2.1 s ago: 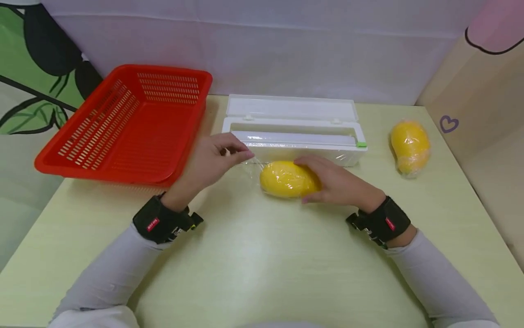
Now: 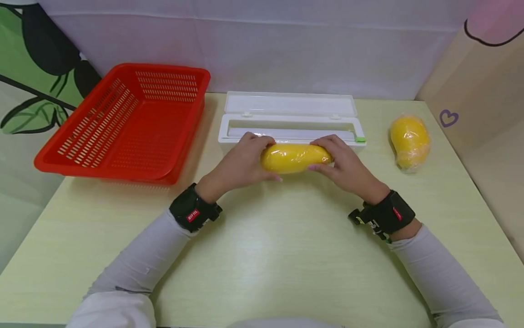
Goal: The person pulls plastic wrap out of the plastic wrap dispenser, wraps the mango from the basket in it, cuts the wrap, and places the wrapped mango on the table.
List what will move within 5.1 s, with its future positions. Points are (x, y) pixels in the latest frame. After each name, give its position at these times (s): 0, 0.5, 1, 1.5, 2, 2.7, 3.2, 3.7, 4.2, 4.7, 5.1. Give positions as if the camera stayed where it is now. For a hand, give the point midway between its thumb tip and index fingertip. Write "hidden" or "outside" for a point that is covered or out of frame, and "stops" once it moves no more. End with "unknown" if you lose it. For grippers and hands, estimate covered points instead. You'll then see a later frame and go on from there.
left hand: (272, 164) (268, 158) (266, 158) (266, 160) (267, 156) (267, 155) (268, 153) (267, 156) (267, 158) stops
right hand: (302, 158) (306, 153) (303, 153) (302, 155) (298, 154) (301, 154) (300, 157) (306, 156) (310, 156) (312, 157) (314, 154)

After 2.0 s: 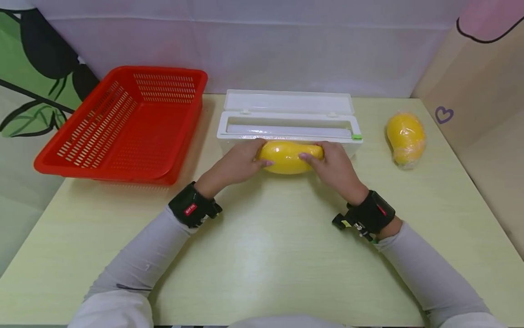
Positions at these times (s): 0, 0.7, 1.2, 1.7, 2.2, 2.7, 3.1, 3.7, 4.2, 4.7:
yellow mango: (291, 157) (290, 160) (288, 158) (287, 159) (288, 158) (290, 156) (292, 157) (304, 160) stops
clear plastic wrap sheet: (291, 153) (289, 155) (288, 152) (285, 152) (287, 150) (289, 149) (292, 150) (316, 153) stops
left hand: (264, 155) (265, 154) (265, 152) (264, 155) (265, 157) (264, 158) (266, 159) (322, 145) (345, 135) (344, 138)
right hand: (296, 153) (299, 153) (298, 155) (304, 154) (307, 154) (309, 155) (311, 152) (353, 135) (348, 139) (346, 138)

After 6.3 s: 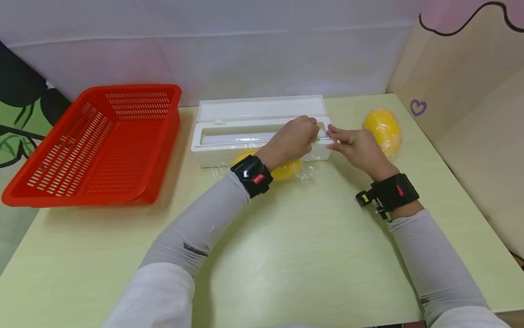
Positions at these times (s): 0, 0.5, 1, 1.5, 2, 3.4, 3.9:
left hand: (300, 141) (281, 140) (268, 141) (263, 142) (255, 142) (220, 144) (210, 144)

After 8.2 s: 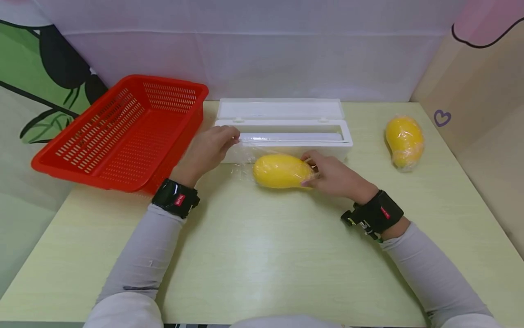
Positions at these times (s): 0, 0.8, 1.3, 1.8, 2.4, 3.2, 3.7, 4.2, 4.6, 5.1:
yellow mango: (282, 171) (292, 167) (292, 167) (292, 167) (290, 162) (293, 164) (301, 152) (296, 158) (292, 156) (289, 156)
clear plastic wrap sheet: (273, 165) (285, 161) (288, 162) (292, 163) (290, 159) (293, 162) (301, 150) (296, 156) (292, 154) (289, 154)
left hand: (232, 141) (225, 141) (256, 157) (267, 169) (265, 170) (268, 156) (293, 167) (276, 162) (275, 159) (268, 147)
right hand: (293, 173) (304, 168) (304, 167) (300, 164) (294, 155) (292, 165) (299, 148) (299, 151) (306, 145) (308, 140)

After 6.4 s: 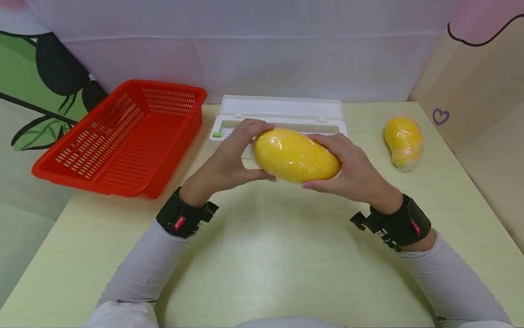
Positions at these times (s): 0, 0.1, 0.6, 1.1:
yellow mango: (296, 156) (297, 158) (303, 165) (305, 170)
clear plastic wrap sheet: (296, 155) (297, 156) (303, 163) (305, 168)
left hand: (267, 155) (269, 157) (279, 167) (284, 176)
right hand: (297, 163) (299, 164) (304, 167) (305, 174)

